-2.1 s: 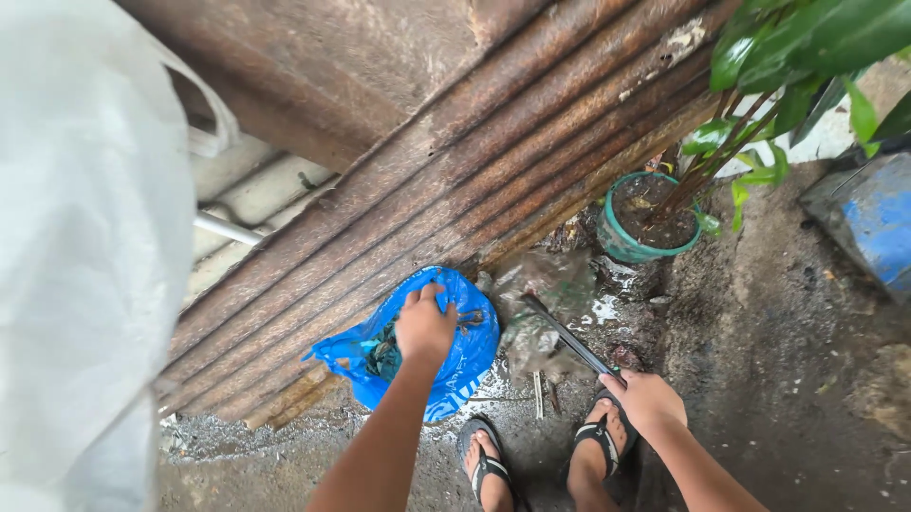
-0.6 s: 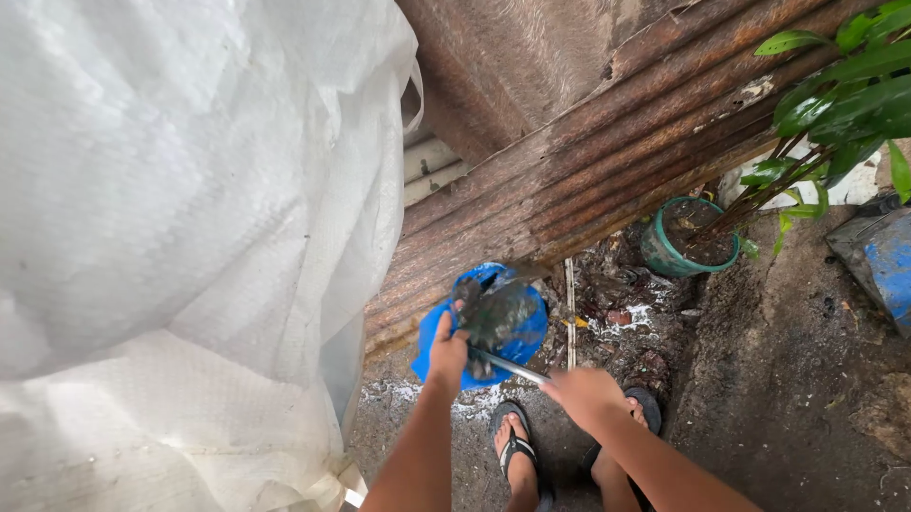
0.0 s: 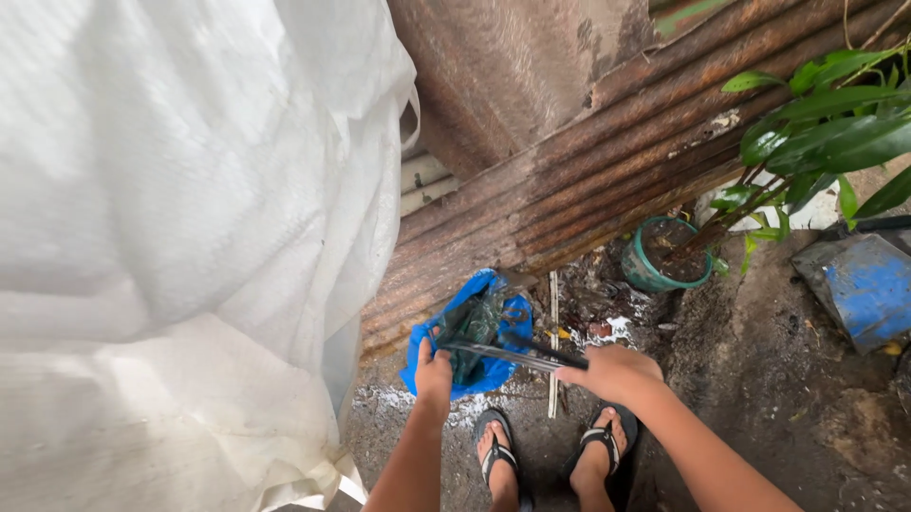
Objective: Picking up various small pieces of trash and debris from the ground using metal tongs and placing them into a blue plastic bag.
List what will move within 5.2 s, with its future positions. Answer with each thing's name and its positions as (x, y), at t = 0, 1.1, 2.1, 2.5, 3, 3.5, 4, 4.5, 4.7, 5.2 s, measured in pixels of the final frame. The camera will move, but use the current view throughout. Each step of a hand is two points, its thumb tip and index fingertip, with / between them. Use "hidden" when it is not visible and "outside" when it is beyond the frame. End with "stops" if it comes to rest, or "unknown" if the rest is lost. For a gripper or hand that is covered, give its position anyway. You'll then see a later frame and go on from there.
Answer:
blue plastic bag: (470, 338) (486, 354) (473, 364) (470, 365) (474, 357) (474, 344) (469, 333) (468, 333) (461, 332) (461, 347)
metal tongs: (512, 351) (534, 380) (639, 345) (596, 377) (565, 338) (571, 331) (546, 324) (532, 346) (584, 327) (549, 353)
muddy crumpled plastic wrapper: (474, 327) (483, 354) hidden hidden hidden (492, 326) (467, 333) (469, 326) (474, 336) (475, 349)
small gray scrap: (560, 287) (560, 287) (560, 287) (560, 287) (560, 287) (539, 282) (507, 262) (490, 300) (487, 293) (485, 301)
left hand: (445, 353)/(438, 332) (461, 368)/(454, 348) (502, 313)/(484, 298) (497, 317)/(479, 302) (487, 309)/(473, 291) (480, 301)/(467, 286) (441, 314)/(434, 306) (452, 314)/(448, 308) (462, 305)/(453, 300) (466, 302)/(460, 294)
right hand: (557, 374)/(597, 378) (551, 409)/(596, 391) (644, 365)/(646, 360) (625, 394)/(636, 380) (567, 356)/(594, 344) (601, 351)/(613, 354) (596, 356)/(610, 359) (563, 365)/(593, 355) (612, 343)/(641, 320) (562, 367)/(584, 370)

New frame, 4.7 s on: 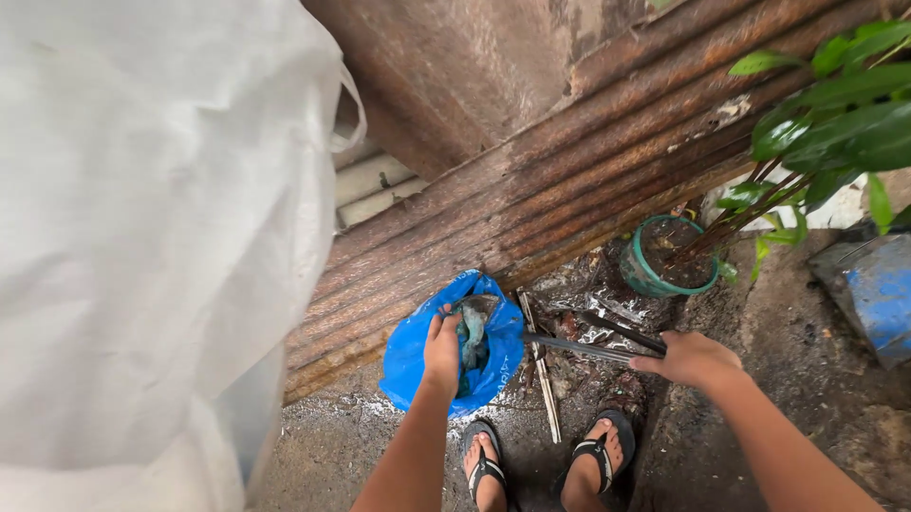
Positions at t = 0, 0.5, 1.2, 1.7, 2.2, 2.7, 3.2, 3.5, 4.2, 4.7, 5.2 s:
blue plastic bag: (454, 346) (454, 363) (453, 363) (460, 356) (464, 360) (463, 368) (470, 376) (466, 366) (453, 376) (448, 366) (450, 362)
metal tongs: (598, 341) (556, 365) (552, 361) (596, 363) (675, 373) (706, 344) (563, 352) (590, 329) (519, 404) (573, 363) (539, 352)
muddy crumpled plastic wrapper: (468, 351) (470, 366) (466, 367) (465, 356) (454, 365) (455, 369) (455, 374) stops
small gray scrap: (477, 316) (473, 329) (473, 329) (480, 327) (487, 334) (487, 336) (486, 345) (485, 352) (471, 355) (466, 342) (470, 338)
long white plastic strip: (541, 367) (541, 367) (541, 367) (531, 371) (591, 361) (592, 328) (478, 362) (487, 344) (429, 375) (429, 343) (430, 337)
left hand: (455, 316)/(446, 308) (460, 311)/(455, 300) (453, 311)/(451, 300) (450, 307)/(448, 295) (420, 351)/(427, 342) (420, 365)/(427, 355) (424, 366)/(433, 362) (419, 359)/(430, 364) (413, 373)/(426, 383) (415, 364)/(428, 368) (415, 350)/(426, 349)
right hand: (631, 363)/(666, 335) (571, 382)/(596, 385) (591, 368)/(596, 344) (641, 386)/(649, 380) (739, 414)/(749, 408) (783, 395)/(797, 412) (623, 399)/(639, 402) (655, 372)/(672, 375) (524, 441)/(527, 414) (625, 378)/(640, 358) (600, 363)/(595, 350)

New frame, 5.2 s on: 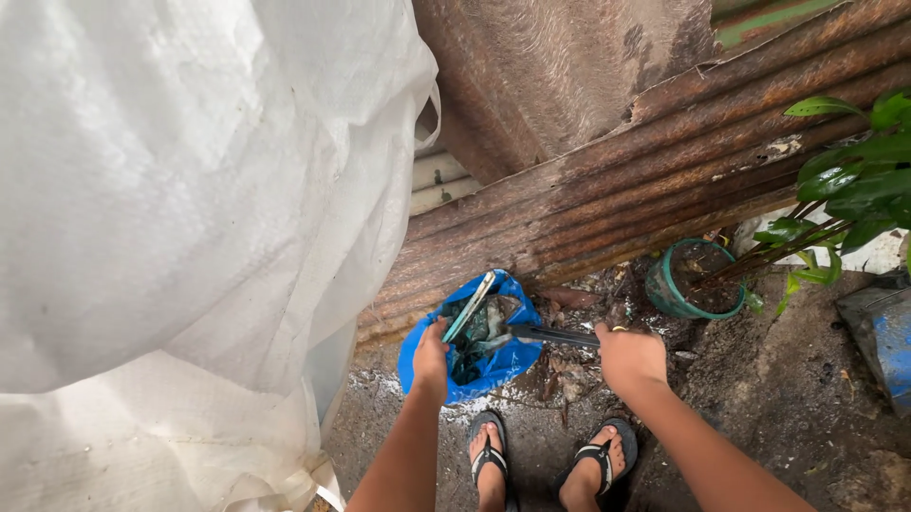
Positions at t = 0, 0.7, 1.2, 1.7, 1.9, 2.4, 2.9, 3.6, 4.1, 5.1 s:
blue plastic bag: (470, 337) (473, 330) (485, 330) (493, 336) (489, 338) (485, 342) (486, 342) (480, 346) (490, 338) (480, 348)
metal tongs: (555, 336) (544, 338) (650, 386) (633, 410) (631, 413) (602, 417) (583, 411) (585, 385) (584, 388) (548, 391)
muddy crumpled plastic wrapper: (467, 348) (468, 337) (467, 317) hidden hidden hidden hidden hidden hidden hidden
clump of wet leaves and twigs: hidden hidden (585, 370) (585, 370) (585, 370) (585, 370) (585, 370) (585, 370) (569, 368) (482, 354)
left hand: (440, 322)/(447, 323) (448, 323)/(440, 323) (473, 331)/(417, 334) (521, 351)/(490, 331) (518, 346)/(489, 327) (507, 347)/(488, 333) (505, 349)/(493, 335) (496, 344)/(486, 331) (488, 334)/(484, 322) (446, 357)/(446, 348)
right hand: (610, 350)/(607, 339) (588, 375)/(617, 364) (677, 425)/(704, 452) (648, 436)/(668, 454) (641, 443)/(650, 456) (611, 442)/(637, 441) (592, 432)/(592, 444) (583, 413)/(616, 392) (608, 405)/(610, 406) (587, 434)/(606, 435)

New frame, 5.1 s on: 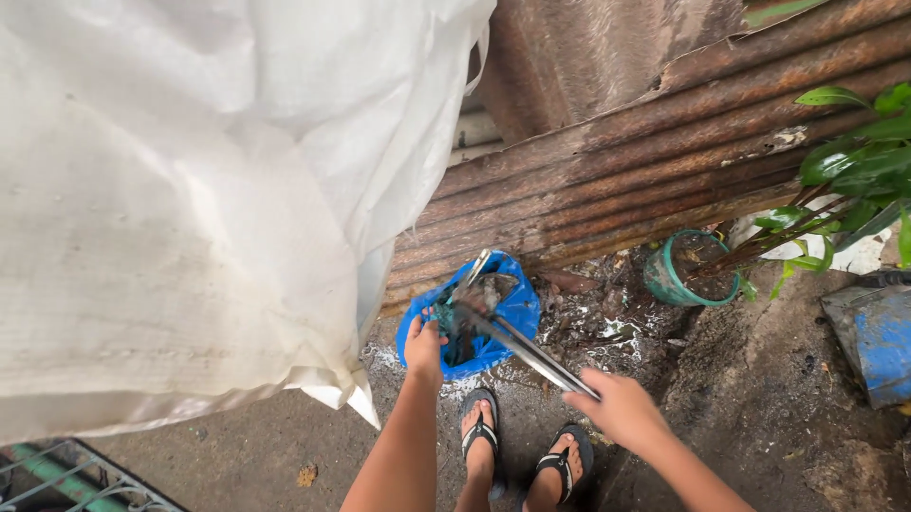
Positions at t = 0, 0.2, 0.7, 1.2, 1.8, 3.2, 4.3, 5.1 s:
metal tongs: (532, 354) (495, 351) (552, 320) (569, 390) (562, 383) (511, 346) (564, 364) (531, 339)
long white plastic strip: (471, 276) (467, 276) (472, 282) (458, 278) (449, 276) (456, 266) (464, 269) (463, 264)
clump of wet leaves and twigs: (471, 306) (455, 316) hidden hidden hidden hidden hidden hidden
left hand: (435, 319)/(435, 310) (438, 322)/(437, 313) (449, 314)/(448, 310) (459, 320)/(441, 309) (465, 318)/(450, 307) (425, 305)/(425, 304) (474, 301)/(452, 288) (474, 292)/(458, 280)
right hand: (566, 397)/(584, 400) (526, 391)/(542, 373) (589, 359)/(617, 356) (592, 408)/(622, 399) (588, 414)/(587, 415) (528, 382)/(557, 376) (589, 395)/(595, 389) (552, 368)/(554, 360)

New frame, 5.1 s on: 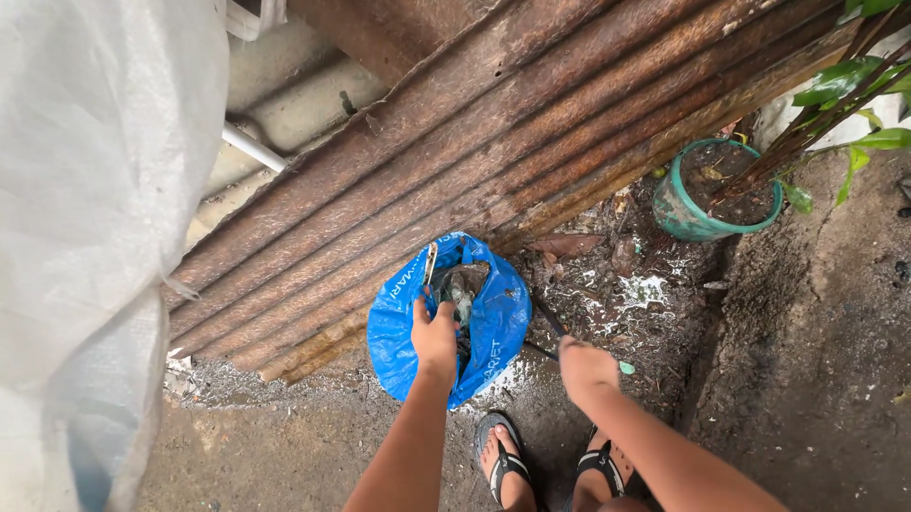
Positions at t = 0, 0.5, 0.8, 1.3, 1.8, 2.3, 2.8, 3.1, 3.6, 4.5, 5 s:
blue plastic bag: (448, 320) (445, 314) (447, 314) (441, 319) (433, 342) (436, 335) (431, 340) (432, 344) (437, 330) (437, 331) (444, 350)
metal tongs: (547, 330) (572, 326) (589, 321) (586, 328) (480, 353) (587, 307) (582, 293) (574, 272) (581, 299) (517, 316) (630, 296)
long white plastic strip: (428, 269) (423, 266) (423, 269) (418, 276) (427, 287) (440, 279) (393, 288) (392, 283) (394, 273) (400, 269) (395, 290)
clump of muddy debris: (543, 312) (543, 312) (547, 300) (516, 274) (423, 331) hidden hidden hidden hidden hidden hidden
reddish-brown dead leaf: (565, 245) (565, 245) (565, 245) (565, 245) (565, 245) (565, 245) (565, 245) (565, 245) (544, 277) (424, 313) hidden
left hand: (451, 304)/(430, 289) (433, 305)/(419, 290) (435, 327)/(425, 311) (404, 348)/(394, 330) (378, 354)/(382, 344) (378, 353)/(389, 349) (375, 312)/(356, 304) (400, 303)/(379, 294) (406, 300)/(389, 288) (397, 314)/(409, 308) (458, 284)/(444, 282)
right hand: (581, 362)/(582, 349) (622, 355)/(617, 343) (628, 351)/(635, 339) (638, 391)/(660, 404) (526, 401)/(562, 387) (617, 356)/(661, 373) (603, 314)/(639, 287) (584, 301)/(615, 279) (609, 324)/(613, 320) (571, 363)/(610, 362) (647, 322)/(677, 322)

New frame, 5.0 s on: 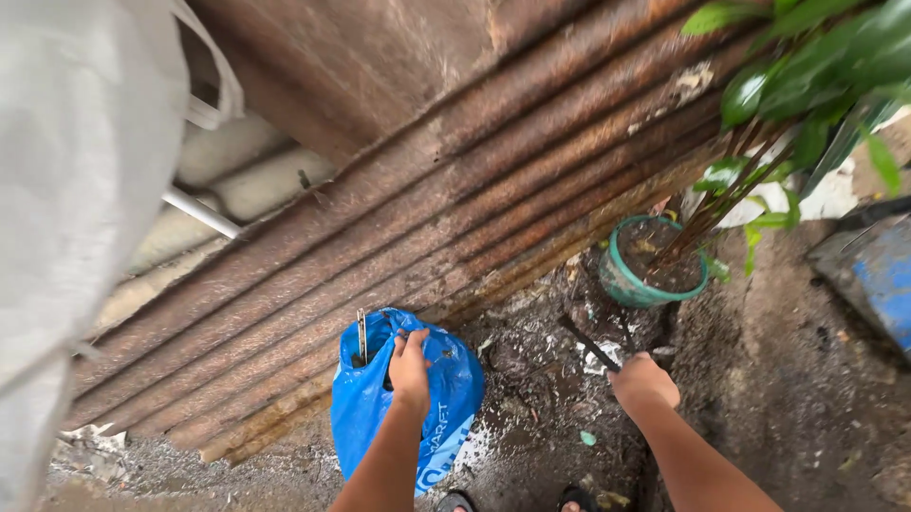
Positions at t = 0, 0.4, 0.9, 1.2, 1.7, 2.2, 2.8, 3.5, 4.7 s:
blue plastic bag: (407, 398) (410, 390) (403, 387) (403, 386) (406, 364) (410, 365) (397, 361) (392, 389) (400, 378)
metal tongs: (591, 346) (574, 352) (536, 375) (523, 373) (552, 369) (452, 413) (564, 336) (504, 371) (529, 359)
long white plastic strip: (362, 336) (365, 333) (361, 331) (361, 331) (365, 306) (368, 305) (358, 306) (345, 334) (353, 327)
dark lump of wet debris: hidden hidden (503, 349) (503, 349) (503, 326) (365, 374) (393, 344) hidden hidden
left hand: (423, 331)/(411, 329) (417, 327)/(404, 324) (408, 333)/(397, 326) (401, 333)/(391, 328) (375, 343)/(385, 335) (344, 374)/(363, 364) (365, 345)/(375, 340) (386, 334)/(387, 329) (392, 335)/(402, 333)
right hand: (607, 372)/(635, 371) (604, 384)/(610, 397) (548, 401)/(581, 387) (534, 399)/(549, 405) (583, 402)/(591, 388) (505, 468)/(515, 451) (578, 365)/(616, 352) (556, 377)/(546, 370) (553, 383)/(563, 399)

